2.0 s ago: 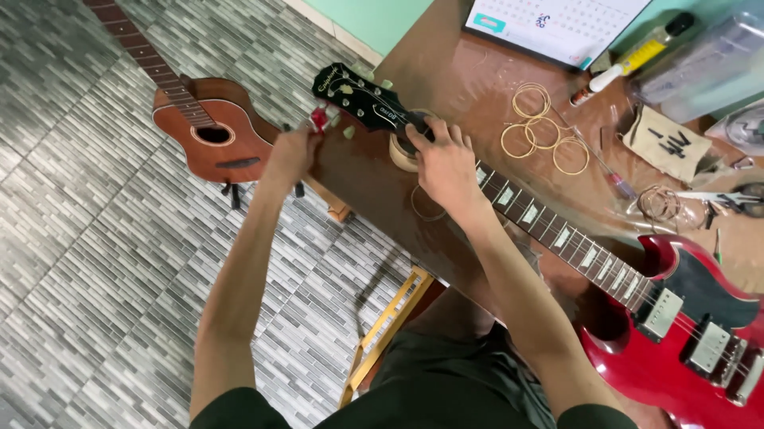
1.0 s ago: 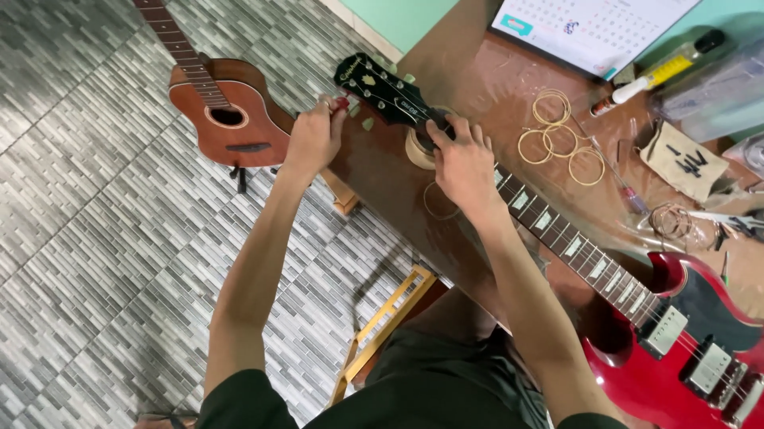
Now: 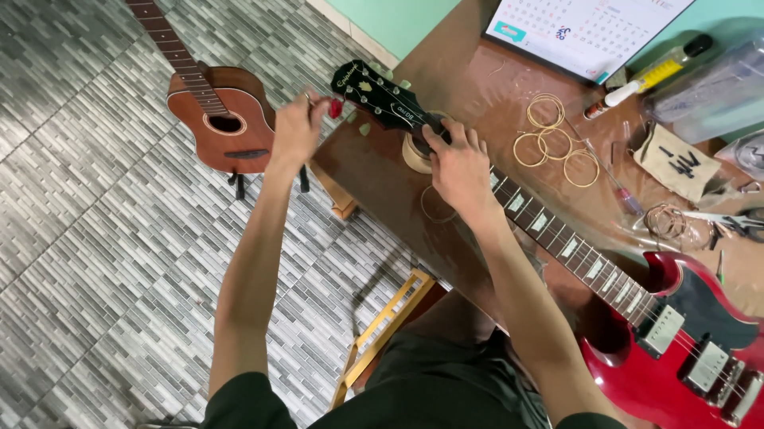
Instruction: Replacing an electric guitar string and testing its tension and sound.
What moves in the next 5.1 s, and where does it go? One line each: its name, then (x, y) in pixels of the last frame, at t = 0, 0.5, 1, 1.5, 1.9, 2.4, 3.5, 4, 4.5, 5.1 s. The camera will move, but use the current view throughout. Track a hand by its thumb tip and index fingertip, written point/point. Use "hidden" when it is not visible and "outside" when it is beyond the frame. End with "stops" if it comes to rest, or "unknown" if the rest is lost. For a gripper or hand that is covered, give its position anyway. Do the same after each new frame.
left hand: (331, 108)/(325, 108) (320, 92)/(320, 100) (332, 104)/(325, 106) (339, 117)/(333, 118) (342, 130)/(334, 134) (338, 117)/(331, 120) (343, 111)/(333, 110) (343, 112)/(329, 111) (351, 104)/(351, 98) (343, 92)/(343, 96)
right hand: (435, 156)/(426, 130) (438, 154)/(424, 128) (436, 156)/(425, 129) (435, 157)/(425, 130) (433, 157)/(425, 129) (369, 99)/(374, 108) (382, 98)/(383, 85) (394, 113)/(395, 103) (422, 124)/(417, 115) (443, 141)/(434, 132)

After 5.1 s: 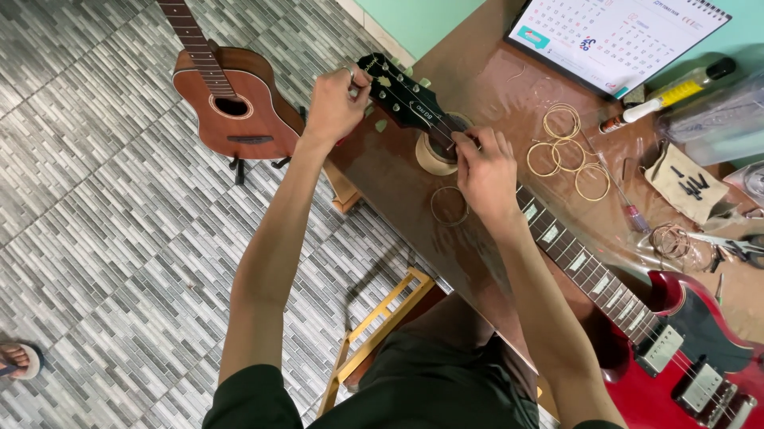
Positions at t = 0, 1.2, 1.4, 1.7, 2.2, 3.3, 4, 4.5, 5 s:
left hand: (364, 87)/(365, 92) (363, 89)/(365, 89) (363, 86)/(366, 85) (364, 88)/(364, 89) (351, 91)/(359, 90) (323, 90)/(321, 68) (332, 101)/(356, 81) (342, 94)/(362, 77) (345, 103)/(366, 76)
right hand: (464, 146)/(455, 136) (456, 129)/(457, 132) (450, 132)/(451, 133) (448, 155)/(446, 135) (459, 160)/(449, 133) (458, 160)/(447, 133) (459, 161)/(448, 134) (459, 161)/(449, 135) (446, 160)/(446, 131)

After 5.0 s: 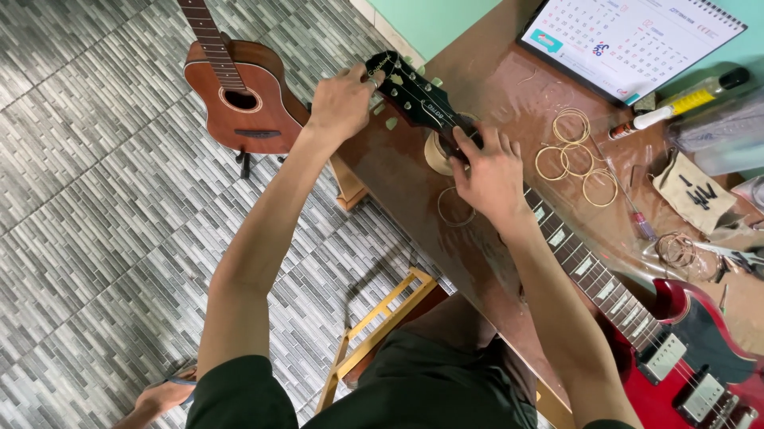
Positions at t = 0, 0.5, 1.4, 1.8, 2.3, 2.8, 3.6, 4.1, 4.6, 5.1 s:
red string winder: hidden (365, 96) (362, 102) (357, 102) (371, 103) (361, 90) (363, 105) (355, 111) (367, 98) (365, 92)
left hand: (357, 100)/(380, 73) (339, 102)/(375, 61) (362, 125)/(356, 115) (353, 112)/(351, 109) (373, 115)/(369, 111) (352, 74)/(343, 79) (363, 97)/(357, 94) (338, 113)/(347, 101) (359, 104)/(367, 91) (349, 75)/(357, 76)
right hand: (455, 160)/(457, 130) (412, 135)/(413, 100) (434, 130)/(413, 101) (435, 130)/(414, 100) (437, 131)/(416, 103) (439, 127)/(417, 100) stops

